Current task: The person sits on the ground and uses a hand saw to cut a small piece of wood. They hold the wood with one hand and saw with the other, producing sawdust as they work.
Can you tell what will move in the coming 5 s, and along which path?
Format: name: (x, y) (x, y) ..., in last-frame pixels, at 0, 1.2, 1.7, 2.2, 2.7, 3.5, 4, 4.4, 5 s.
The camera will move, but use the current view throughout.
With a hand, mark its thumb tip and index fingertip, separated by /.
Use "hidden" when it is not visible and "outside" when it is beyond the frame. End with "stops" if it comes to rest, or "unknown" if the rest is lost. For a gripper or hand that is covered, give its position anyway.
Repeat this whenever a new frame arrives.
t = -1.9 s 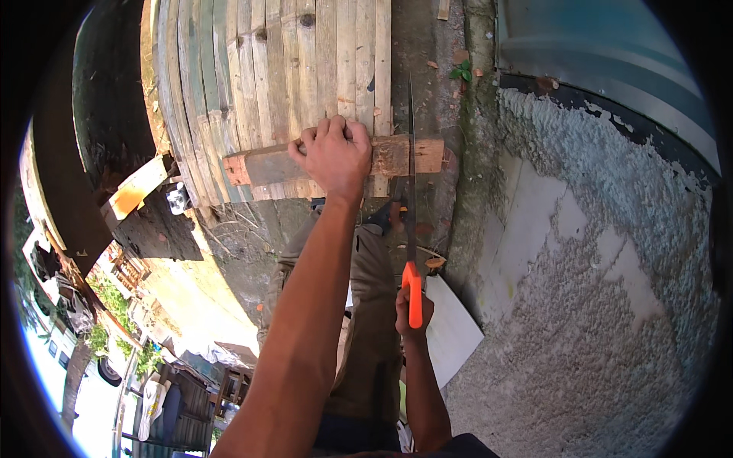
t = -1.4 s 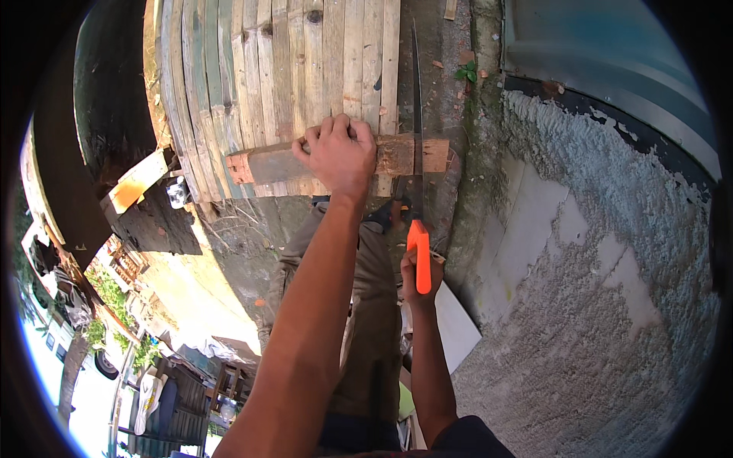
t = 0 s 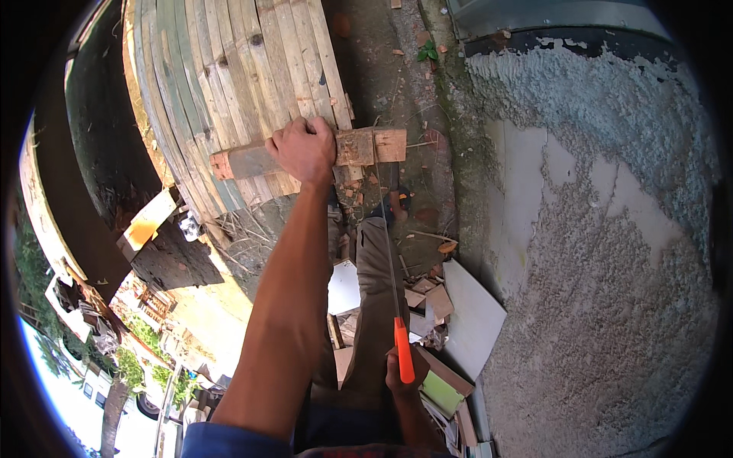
hand saw with orange handle: (392, 269) (375, 167) (383, 173) (388, 178) (371, 151) (382, 221) (388, 223) (377, 160) (382, 169)
short notched wooden plank: (309, 153) (310, 146) (310, 151) (310, 152) (304, 137) (305, 144) stops
left hand: (313, 118)/(309, 129) (312, 113)/(307, 119) (320, 117)/(314, 122) (323, 118)/(320, 126) (303, 96)/(296, 98) (330, 103)/(314, 95) (330, 108)/(316, 99) stops
right hand: (390, 354)/(392, 351) (371, 244)/(375, 245) (370, 257)/(375, 251) (368, 256)/(378, 239) (363, 233)/(380, 214) (381, 296)/(384, 295) (396, 294)/(394, 277) (381, 241)/(380, 244) (396, 254)/(392, 258)

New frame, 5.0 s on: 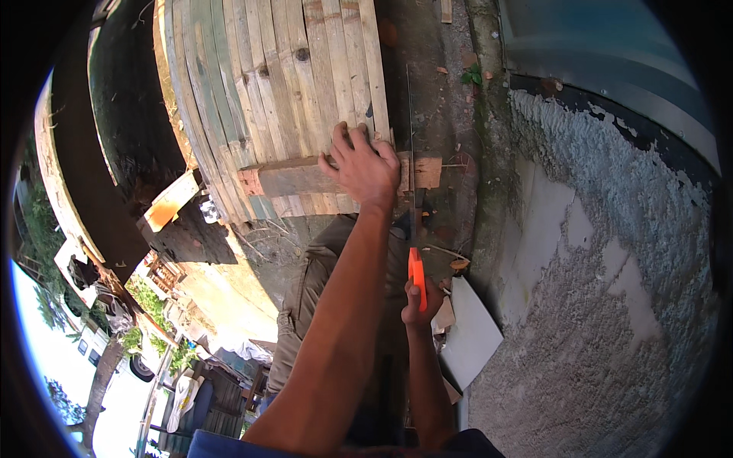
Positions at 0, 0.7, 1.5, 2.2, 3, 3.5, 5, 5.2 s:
hand saw with orange handle: (413, 204) (409, 248) (414, 210) (415, 199) (417, 229) (421, 201) (397, 207) (404, 213)
right hand: (414, 289)/(408, 287) (410, 320)/(405, 317) (411, 293)/(407, 299) (420, 291)/(414, 287) (424, 303)/(417, 297) (410, 281)/(404, 278) (393, 286)/(394, 286) (399, 297)/(399, 295)

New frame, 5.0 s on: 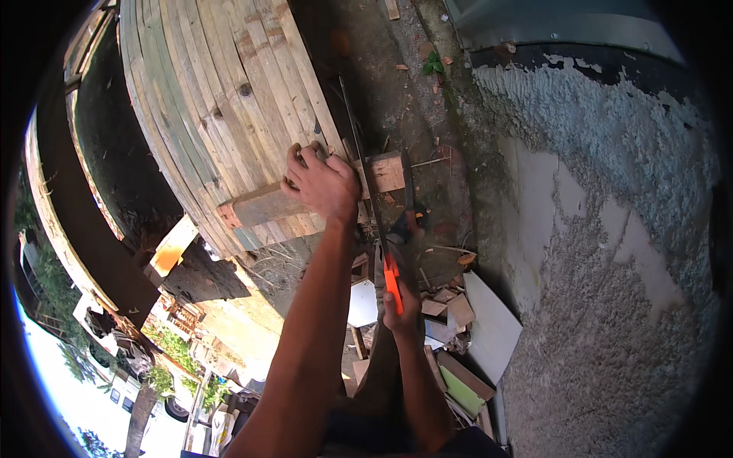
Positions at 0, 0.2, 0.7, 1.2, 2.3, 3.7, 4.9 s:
hand saw with orange handle: (376, 212) (381, 214) (382, 221) (392, 238) (392, 259) (386, 239) (370, 195)
right hand: (384, 292)/(389, 291) (394, 302)/(397, 299) (397, 302)/(399, 294) (404, 306)/(404, 301) (404, 324)/(406, 321) (391, 318)/(395, 309) (377, 273)/(378, 260)

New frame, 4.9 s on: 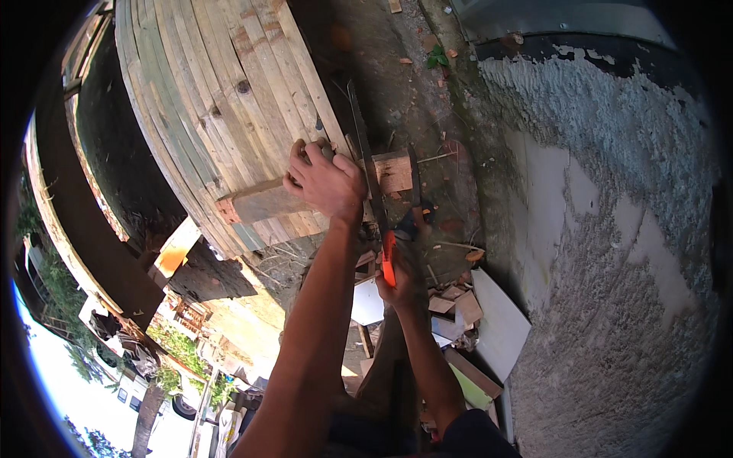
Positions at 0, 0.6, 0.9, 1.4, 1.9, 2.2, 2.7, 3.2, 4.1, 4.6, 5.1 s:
hand saw with orange handle: (376, 197) (391, 186) (439, 190) (434, 170) (425, 167) stops
short notched wooden plank: (314, 192) (313, 193) (315, 190) (327, 189) (316, 195) (327, 267) (338, 329) (371, 279) (384, 215) (388, 218) (391, 217)
machete with wooden handle: (416, 192) (416, 192) (416, 192) (416, 192) (416, 192) (416, 192) (447, 246) (490, 332) (418, 235) (395, 233) (398, 231)
left hand: (336, 158)/(322, 145) (338, 156)/(324, 144) (338, 151)/(324, 140) (376, 187)/(361, 148) (368, 199)/(344, 160) (360, 266)/(348, 262) (350, 318)/(320, 343) (383, 291)/(367, 264) (400, 221)/(385, 196) (402, 225)/(388, 201) (402, 225)/(393, 201)
right hand: (384, 276)/(385, 262) (392, 279)/(398, 278) (411, 269)/(418, 271) (440, 205)/(446, 202) (413, 187)/(434, 176) (416, 190)/(437, 182) (440, 206)/(454, 201) (507, 309)/(507, 302) (396, 244)/(400, 240) (386, 250)/(396, 239) (387, 247)/(395, 240)

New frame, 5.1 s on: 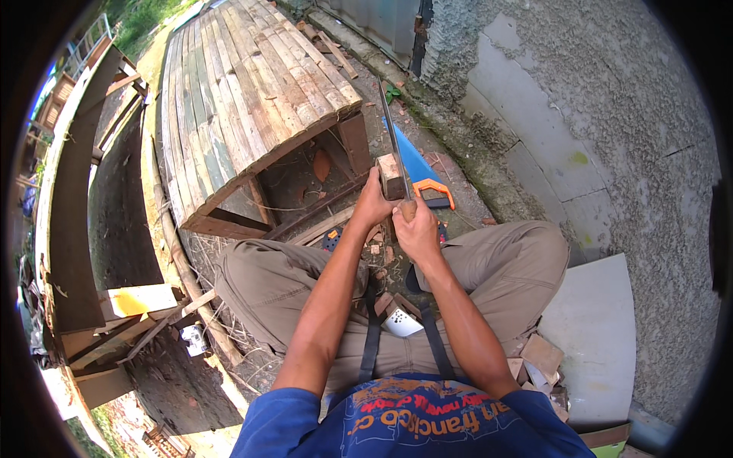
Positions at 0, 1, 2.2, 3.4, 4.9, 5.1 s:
short notched wooden plank: (391, 194) (392, 194) (394, 193) (406, 191) (401, 194) (399, 190)
machete with wooden handle: (397, 161) (398, 164) (400, 163) (417, 161) (409, 171) (412, 176)
right hand: (395, 210)/(403, 205) (397, 209)/(406, 209) (401, 207)/(411, 205) (410, 214)/(419, 211) (408, 221)/(418, 222) (404, 217)/(412, 228)

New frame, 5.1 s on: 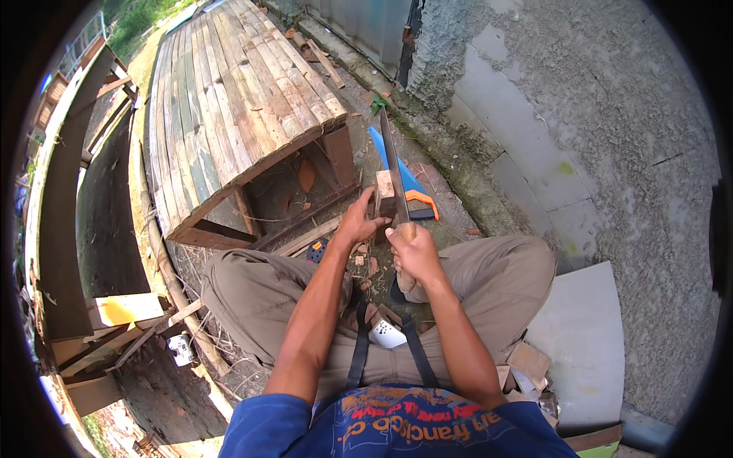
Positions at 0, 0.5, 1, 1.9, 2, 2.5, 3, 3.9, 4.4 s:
machete with wooden handle: (397, 189) (399, 227) (399, 178) (421, 158) (419, 161) (451, 152) (404, 191) (391, 202) (471, 156)
right hand: (389, 230)/(397, 240) (392, 245)/(403, 250) (389, 225)/(400, 234) (394, 223)/(403, 231) (393, 231)/(402, 236) (406, 223)/(412, 230) (392, 230)/(397, 240) (385, 243)/(396, 250) (405, 224)/(410, 231)

